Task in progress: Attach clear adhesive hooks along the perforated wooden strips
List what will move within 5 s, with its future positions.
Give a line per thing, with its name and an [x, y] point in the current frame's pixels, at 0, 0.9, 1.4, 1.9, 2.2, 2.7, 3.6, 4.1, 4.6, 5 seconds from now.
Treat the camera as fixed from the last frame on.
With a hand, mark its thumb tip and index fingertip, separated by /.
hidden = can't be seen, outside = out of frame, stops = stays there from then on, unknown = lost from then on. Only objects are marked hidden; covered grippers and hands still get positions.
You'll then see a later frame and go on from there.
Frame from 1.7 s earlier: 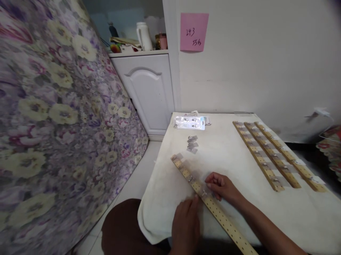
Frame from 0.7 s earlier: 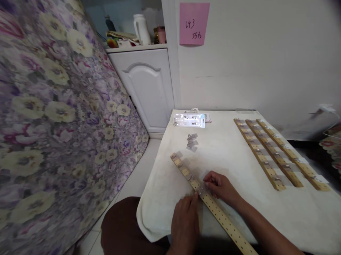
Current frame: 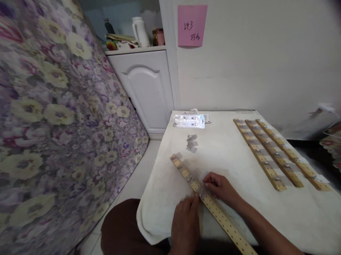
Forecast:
clear adhesive hook: [192, 149] [192, 149] [192, 149] [192, 149] [190, 149] [195, 155] [218, 210] [218, 208] stops
left hand: [191, 213]/[198, 195] [190, 212]/[198, 196] [190, 212]/[198, 196] [188, 214]/[196, 200] [188, 212]/[197, 202] [190, 214]/[197, 203] [203, 231]/[212, 214] stops
right hand: [206, 185]/[206, 186] [204, 187]/[204, 184] [203, 186]/[203, 183] [203, 157]/[203, 158] [193, 151]/[195, 149] [200, 153]/[201, 153] [221, 204]/[219, 201] stops

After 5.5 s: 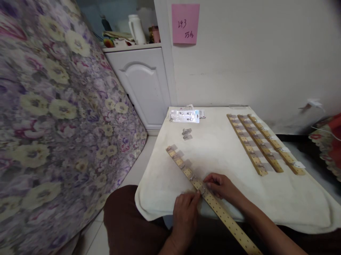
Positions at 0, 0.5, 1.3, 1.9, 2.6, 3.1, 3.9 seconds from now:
perforated wooden strip: [198, 186] [198, 186] [198, 186] [198, 186] [198, 186] [198, 184] [186, 167]
clear adhesive hook: [204, 189] [204, 189] [204, 189] [203, 190] [204, 189] [185, 165] [185, 165]
left hand: [192, 206]/[201, 193] [192, 205]/[201, 193] [193, 205]/[201, 193] [194, 205]/[201, 193] [193, 205]/[201, 193] [191, 206]/[198, 194] [189, 208]/[195, 200]
right hand: [207, 185]/[206, 185] [207, 185]/[206, 185] [206, 185]/[206, 185] [206, 186]/[206, 185] [208, 182]/[207, 178] [236, 244]/[234, 224] [212, 203]/[214, 201]

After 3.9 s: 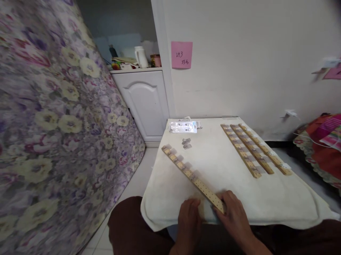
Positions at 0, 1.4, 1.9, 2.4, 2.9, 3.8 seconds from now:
perforated wooden strip: [189, 174] [182, 168] stops
clear adhesive hook: [188, 147] [186, 148] [198, 157] [194, 178] stops
left hand: [196, 213]/[201, 203] [187, 198]/[191, 191] [189, 195]/[193, 190] [189, 195]/[192, 181] stops
right hand: [216, 206]/[218, 204] [190, 148]/[190, 146] [201, 154]/[202, 157] [196, 173]/[196, 176] stops

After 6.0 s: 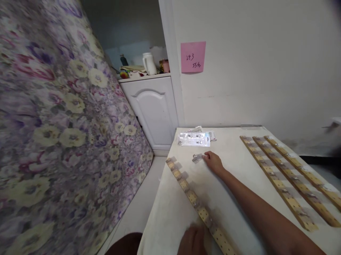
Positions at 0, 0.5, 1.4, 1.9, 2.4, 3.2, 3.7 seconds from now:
clear adhesive hook: [199, 158] [206, 160] [233, 249] stops
right hand: [204, 157]/[204, 157] [211, 159]/[212, 160] [233, 234]/[232, 234] [235, 237]/[233, 236] [236, 238]/[234, 237] [236, 237]/[232, 236] [235, 238]/[231, 236]

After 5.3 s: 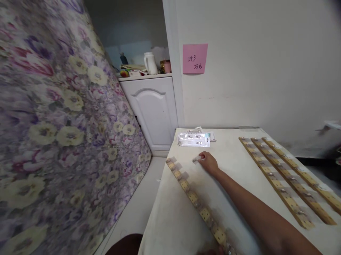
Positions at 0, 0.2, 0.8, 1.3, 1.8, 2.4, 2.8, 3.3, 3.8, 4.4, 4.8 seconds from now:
clear adhesive hook: [197, 159] [196, 160] [200, 159] [268, 237] outside outside outside outside outside outside outside
right hand: [200, 160]/[199, 156] [200, 161]/[197, 156] [205, 159]/[204, 160] [260, 220]/[258, 221] outside outside outside outside outside outside/[251, 254] outside

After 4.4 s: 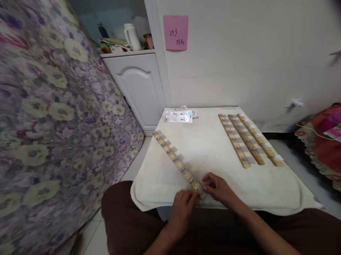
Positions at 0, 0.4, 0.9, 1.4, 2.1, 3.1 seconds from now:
clear adhesive hook: [177, 159] [177, 159] [176, 159] [174, 158] [172, 159] [170, 161]
clear adhesive hook: [184, 169] [184, 169] [183, 168] [181, 167] [179, 169] [176, 171]
clear adhesive hook: [192, 180] [192, 180] [192, 179] [189, 179] [186, 180] [182, 183]
clear adhesive hook: [203, 193] [202, 193] [203, 195] [200, 195] [196, 197] [191, 200]
left hand: [193, 202]/[199, 192] [189, 204]/[197, 192] [186, 203]/[192, 195] [189, 189]/[191, 189] [189, 190]/[191, 192] [182, 193]/[184, 188]
right hand: [203, 187]/[203, 183] [212, 197]/[214, 195] [205, 200]/[207, 195] [204, 202]/[206, 195] [199, 200]/[200, 198] [189, 204]/[187, 201]

